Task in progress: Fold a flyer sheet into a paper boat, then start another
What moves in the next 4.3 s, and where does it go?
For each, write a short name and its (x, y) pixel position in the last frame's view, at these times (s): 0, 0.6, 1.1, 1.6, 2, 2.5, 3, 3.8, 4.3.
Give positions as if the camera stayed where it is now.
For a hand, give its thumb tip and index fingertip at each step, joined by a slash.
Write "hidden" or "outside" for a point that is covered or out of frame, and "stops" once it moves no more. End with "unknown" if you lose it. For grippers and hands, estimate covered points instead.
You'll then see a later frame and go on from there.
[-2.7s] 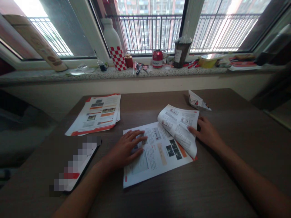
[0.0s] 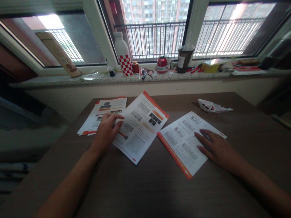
white flyer sheet with red edge: (189, 142) (172, 142) (165, 142) (168, 141) (165, 136) (164, 137) (164, 135) (165, 134) (165, 137)
white flyer sheet with red edge and dark photos: (139, 127) (109, 114) (111, 113) (109, 115) stops
left hand: (121, 122)/(123, 118) (96, 110)/(95, 113) (116, 115)/(115, 114) (161, 151)/(165, 140) (161, 153)/(164, 139) (158, 169)/(165, 147) (158, 165)/(165, 145) (152, 139)/(156, 137) (153, 139)/(155, 134)
right hand: (200, 147)/(195, 134) (183, 145)/(179, 133) (179, 144)/(174, 135) (179, 144)/(174, 134) (182, 160)/(173, 142) (182, 158)/(174, 141) (185, 160)/(175, 147) (180, 137)/(178, 137) (179, 136)/(178, 135)

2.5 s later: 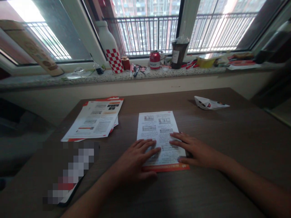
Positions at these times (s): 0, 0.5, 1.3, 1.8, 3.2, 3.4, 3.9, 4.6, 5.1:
white flyer sheet with red edge: (160, 139) (160, 138) (160, 136) (160, 139) (163, 145) (163, 145) (164, 150) (163, 147) (163, 147)
left hand: (154, 176)/(161, 151) (154, 173)/(160, 149) (146, 143)/(151, 141) (147, 143)/(150, 137) (149, 145)/(153, 133) (149, 142)/(152, 133) (150, 145)/(151, 133) (148, 137)/(148, 133) (148, 138)/(146, 134)
right hand: (180, 161)/(170, 144) (183, 164)/(172, 150) (177, 139)/(175, 138) (176, 138)/(175, 136) (174, 137)/(171, 132) (172, 136)/(172, 133) (174, 140)/(171, 132) (172, 135)/(172, 131) (173, 136)/(174, 131)

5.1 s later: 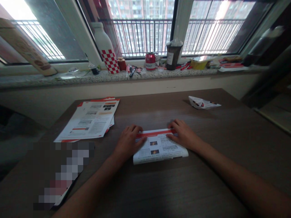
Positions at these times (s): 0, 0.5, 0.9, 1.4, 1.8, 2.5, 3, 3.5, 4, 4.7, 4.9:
left hand: (144, 137)/(143, 134) (141, 137)/(142, 133) (141, 137)/(142, 133) (141, 136)/(142, 133) (141, 135)/(142, 134) (141, 135)/(141, 133) (140, 135)/(141, 133) (141, 135)/(141, 133) (141, 136)/(146, 133) (155, 143)/(150, 140) (160, 148)/(158, 136)
right hand: (169, 135)/(169, 130) (169, 134)/(169, 130) (169, 134)/(170, 130) (169, 133)/(170, 130) (169, 133)/(170, 130) (169, 132)/(170, 130) (169, 132)/(170, 130) (169, 132)/(169, 130) (168, 134)/(162, 131) stops

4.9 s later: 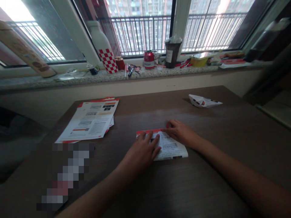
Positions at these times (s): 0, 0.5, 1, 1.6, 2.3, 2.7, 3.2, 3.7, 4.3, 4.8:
left hand: (160, 148)/(158, 136) (159, 149)/(159, 137) (159, 149)/(159, 137) (159, 148)/(159, 136) (158, 149)/(160, 136) (159, 149)/(160, 136) (158, 149)/(159, 136) (158, 149)/(160, 135) (156, 154)/(154, 136) (156, 154)/(154, 136)
right hand: (168, 133)/(162, 132) (166, 131)/(166, 130) (167, 130)/(167, 129) (167, 130)/(167, 129) (167, 130)/(167, 129) (167, 130)/(167, 129) (156, 148)/(157, 133) (158, 151)/(158, 132) (156, 155)/(159, 132) (165, 148)/(167, 128)

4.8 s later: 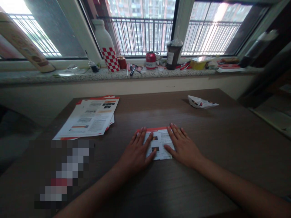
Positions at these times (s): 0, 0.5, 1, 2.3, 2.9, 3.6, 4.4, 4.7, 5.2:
white flyer sheet with red edge: (159, 144) (154, 144) (150, 137) stops
left hand: (156, 151)/(154, 135) (153, 155)/(149, 136) (161, 167)/(164, 148) (161, 166)/(166, 147) (161, 164)/(166, 148) (160, 163)/(166, 148) (160, 162)/(166, 147) (159, 161)/(166, 147) (160, 162)/(162, 144)
right hand: (165, 146)/(167, 127) (163, 141)/(160, 125) (157, 129)/(152, 123) (163, 130)/(163, 131) (161, 122)/(162, 123) (161, 117)/(161, 118) (162, 127)/(163, 128) (164, 132)/(165, 133) (166, 141)/(167, 141)

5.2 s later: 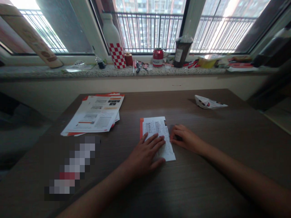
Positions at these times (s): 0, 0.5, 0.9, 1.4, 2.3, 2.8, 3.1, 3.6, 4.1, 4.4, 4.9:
left hand: (164, 161)/(167, 143) (164, 161)/(167, 143) (164, 161)/(169, 145) (164, 161)/(169, 145) (163, 161)/(169, 145) (164, 161)/(169, 145) (164, 161)/(169, 144) (162, 161)/(168, 142) (156, 165)/(162, 149) (156, 165)/(161, 150) (157, 167)/(161, 151)
right hand: (171, 140)/(172, 141) (176, 158)/(176, 158) (176, 152)/(177, 152) (172, 141)/(172, 141) (165, 116)/(166, 117) (168, 118)/(169, 119) (173, 132)/(174, 133) (174, 155)/(167, 140) (177, 167)/(166, 141) (176, 164)/(166, 143) (176, 157)/(171, 156)

